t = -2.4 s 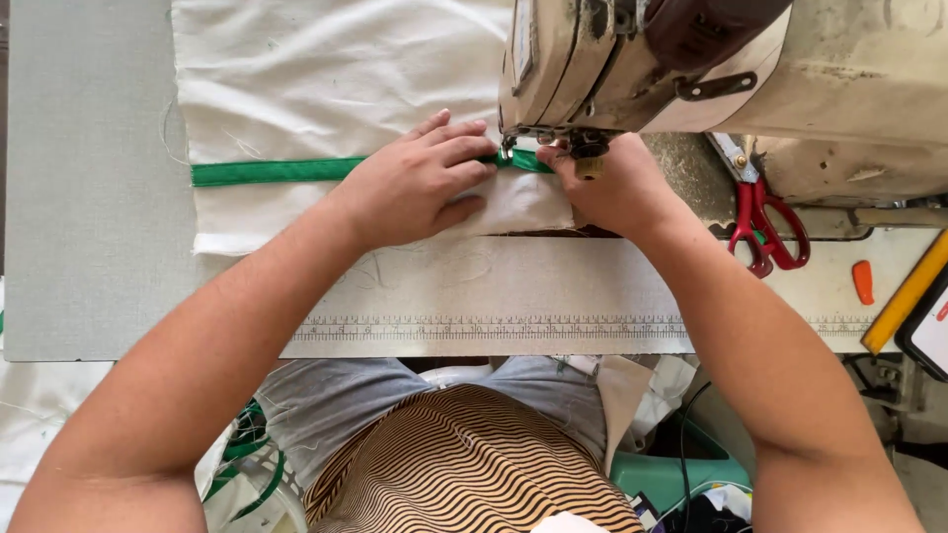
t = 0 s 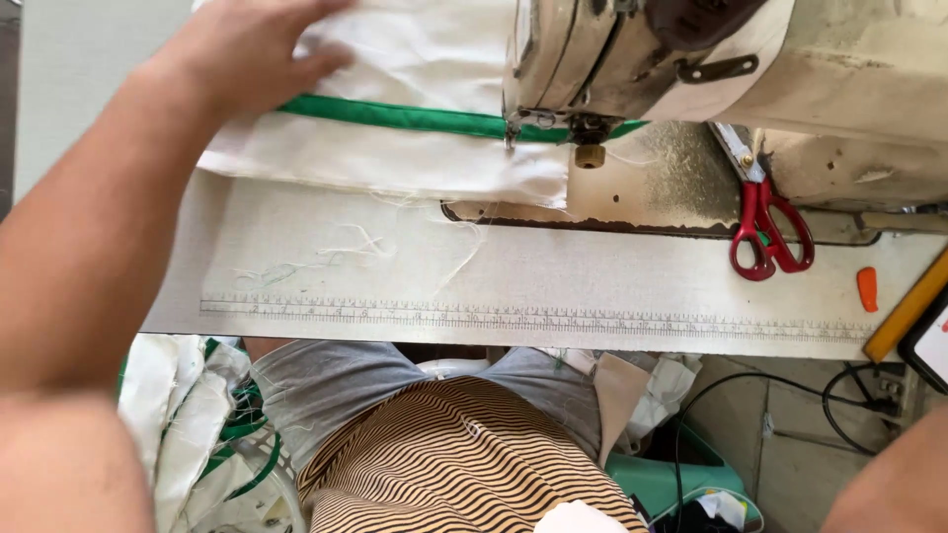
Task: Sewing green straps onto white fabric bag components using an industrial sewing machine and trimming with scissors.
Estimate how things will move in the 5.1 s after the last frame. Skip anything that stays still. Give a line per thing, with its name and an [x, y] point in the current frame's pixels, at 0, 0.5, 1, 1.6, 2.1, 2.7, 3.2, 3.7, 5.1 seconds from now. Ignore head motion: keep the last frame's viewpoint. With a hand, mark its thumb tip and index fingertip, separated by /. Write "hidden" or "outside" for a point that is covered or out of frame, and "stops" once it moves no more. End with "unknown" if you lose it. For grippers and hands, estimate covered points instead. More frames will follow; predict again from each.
white bag panel with green strap: [388, 67] [380, 264] [388, 271] [393, 257] [402, 248] [407, 248] [390, 250] [392, 239] [390, 187]
left hand: [342, 54]/[346, 5] [488, 236]/[489, 187] [508, 272]/[502, 193] [401, 81]/[407, 62] [312, 12]/outside outside [496, 291]/[483, 240] [496, 327]/[493, 235] [499, 297]/[485, 211]

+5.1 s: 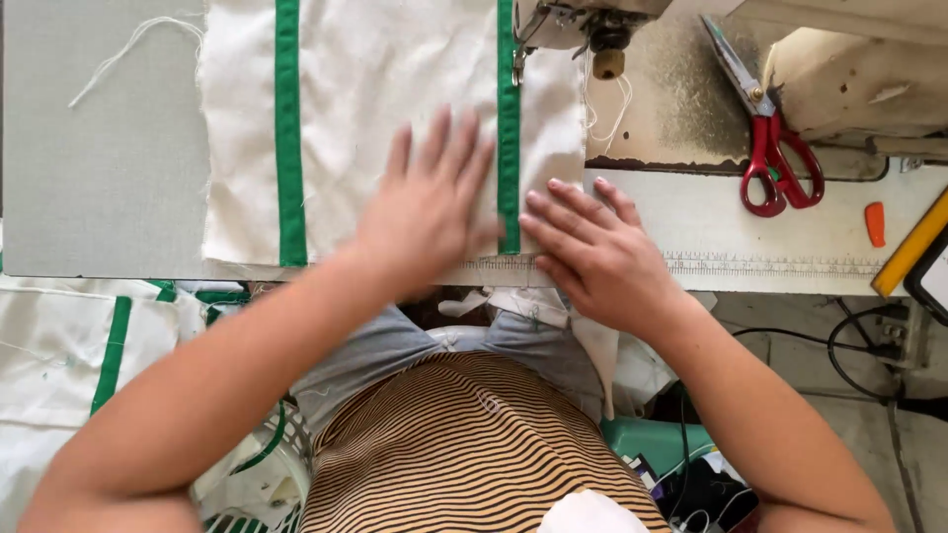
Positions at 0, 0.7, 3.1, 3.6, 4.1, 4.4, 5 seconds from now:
white bag panel with green strap: [397, 104] [394, 92] outside outside [242, 51] [172, 139] [182, 160]
left hand: [512, 223]/[494, 135] [513, 235]/[502, 146] outside outside outside [183, 48]/outside [373, 164]/[319, 49]
right hand: [536, 259]/[521, 218] [529, 303]/[517, 243] unknown

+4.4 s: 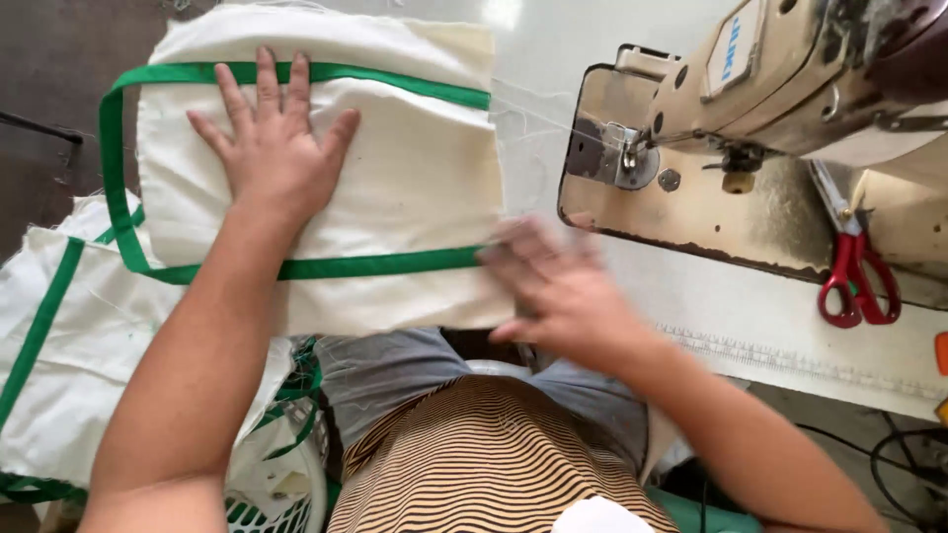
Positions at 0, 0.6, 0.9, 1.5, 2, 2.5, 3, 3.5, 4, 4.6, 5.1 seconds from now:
white bag panel with green strap: [326, 175] [334, 192] [356, 215] [348, 224] [349, 232] [352, 153] [394, 123] [172, 209] [97, 345] [109, 365] [144, 359]
red-handled scissors: [850, 244] [850, 243] [814, 291] [560, 326] [509, 230] [781, 268] [803, 273] stops
left hand: [364, 109]/[310, 51] [490, 226]/[465, 121] [507, 238]/[478, 140] [502, 250]/[468, 149] [499, 256]/[452, 153] [491, 128]/[481, 23] [17, 171]/[123, 163] outside [132, 429]/[136, 418] [77, 352]/outside [324, 340]/[273, 301]
right hand: [499, 326]/[513, 234] [846, 297]/[864, 282] [810, 358]/[807, 347] [556, 382]/[571, 395] [529, 272]/[540, 311] [749, 303]/[773, 327] [546, 269]/[544, 210] [342, 326]/[324, 244] [382, 329]/[380, 257] [389, 322]/[386, 255] [449, 192]/[479, 130]

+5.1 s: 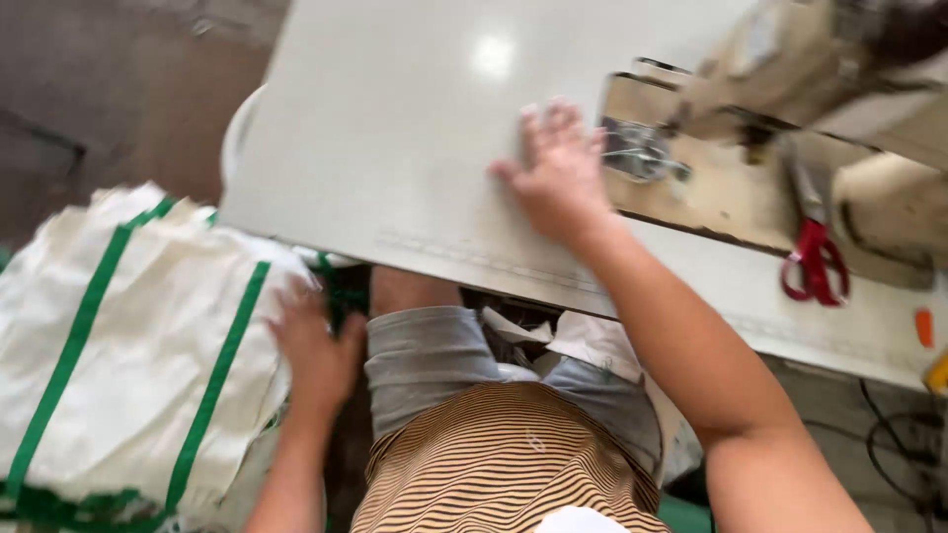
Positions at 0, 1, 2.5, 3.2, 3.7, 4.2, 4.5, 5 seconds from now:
red-handled scissors: [812, 230] [812, 230] [812, 230] [812, 230] [812, 230] [812, 230] [813, 246] [840, 328]
white and cream fabric panel: hidden hidden [217, 511] outside outside [406, 302] [575, 116] [567, 155]
pale yellow fabric piece: hidden hidden [294, 509] outside [283, 493] [417, 364] [447, 377] [442, 392]
left hand: [358, 324]/[310, 285] [544, 283]/[556, 261] [320, 475]/[330, 476] outside unknown
right hand: [492, 175]/[519, 123] [810, 193]/[800, 190] [629, 347]/[601, 369] [644, 307]/[613, 331] [337, 416]/[275, 315] [521, 259]/[481, 247] [790, 287]/[814, 272] [848, 370]/[858, 376]

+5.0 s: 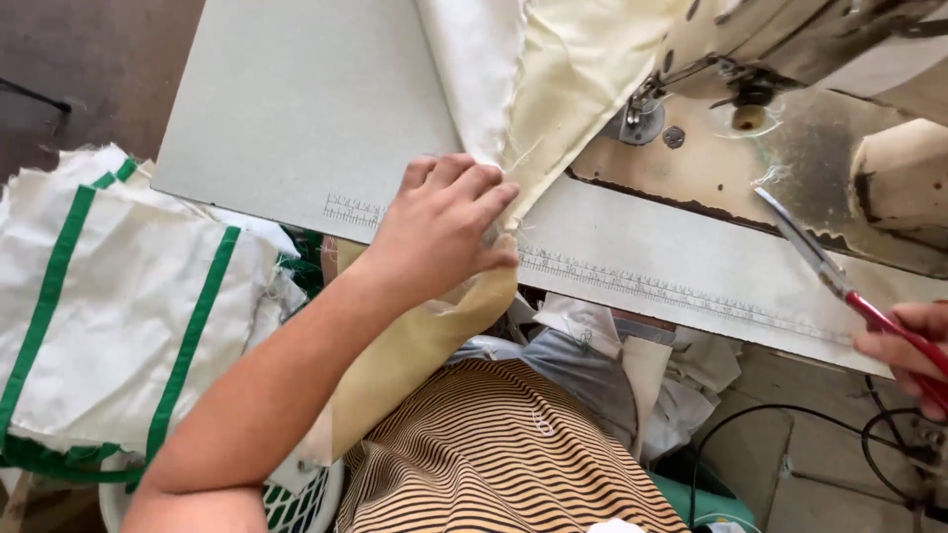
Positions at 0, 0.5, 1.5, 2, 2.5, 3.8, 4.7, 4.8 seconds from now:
red-handled scissors: [847, 292] [648, 301] [826, 240] stops
white and cream fabric panel: [526, 74] [525, 93] [543, 97] [543, 97] [515, 64] [391, 194] [405, 106] [414, 112]
pale yellow fabric piece: [407, 348] [397, 339] [256, 357] [184, 367] [346, 350] [374, 355] stops
left hand: [510, 263]/[508, 186] [495, 276]/[533, 193] unknown
right hand: [851, 337]/[862, 343] [676, 344]/[705, 346] [809, 297]/[828, 278] [579, 270]/[594, 212] [490, 285]/[489, 185] [511, 243]/[507, 162] [558, 256]/[587, 213] [553, 260]/[588, 208]

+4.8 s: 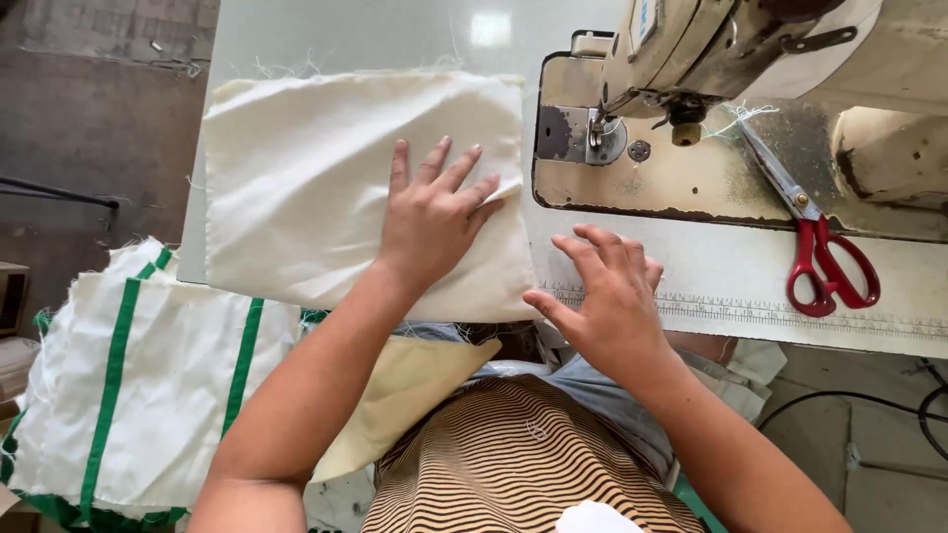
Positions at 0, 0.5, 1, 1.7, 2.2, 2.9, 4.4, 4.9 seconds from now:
white and cream fabric panel: [370, 192] [354, 280] [348, 268] [326, 292] [315, 304] outside [349, 198] [395, 193]
left hand: [502, 201]/[493, 179] [211, 208]/[208, 226] [251, 213]/[247, 212] [180, 218]/[214, 246] [174, 222]/[199, 235] outside [506, 199]/[501, 158] [530, 228]/[508, 133]
right hand: [530, 295]/[557, 241] [535, 254]/[554, 241] [490, 215]/[492, 179] [482, 224]/[502, 200] [484, 222]/[491, 197] unknown

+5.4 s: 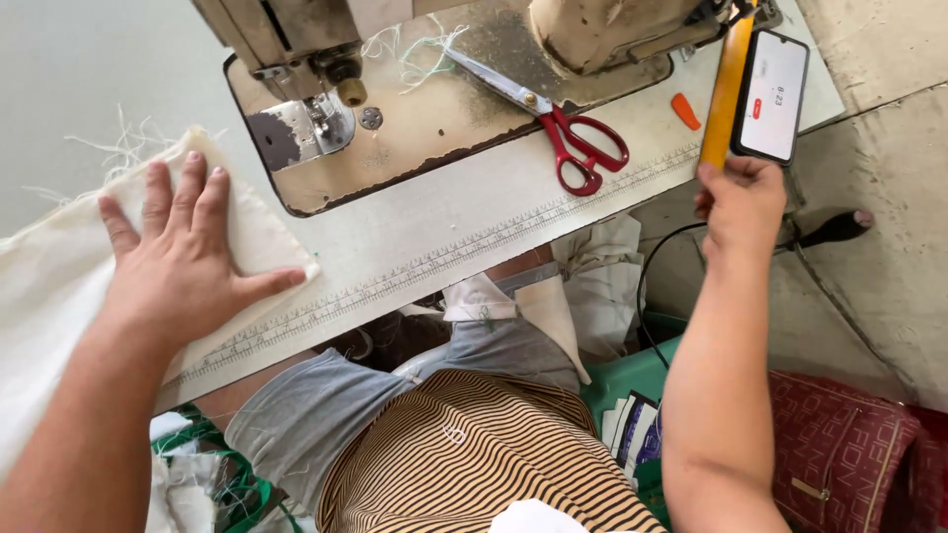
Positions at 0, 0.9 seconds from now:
white and cream fabric panel: [126, 281] [47, 337]
yellow ruler: [726, 92] [331, 323]
left hand: [305, 266]/[215, 162] [234, 256]/[209, 190]
right hand: [707, 166]/[730, 170] [430, 416]/[437, 415]

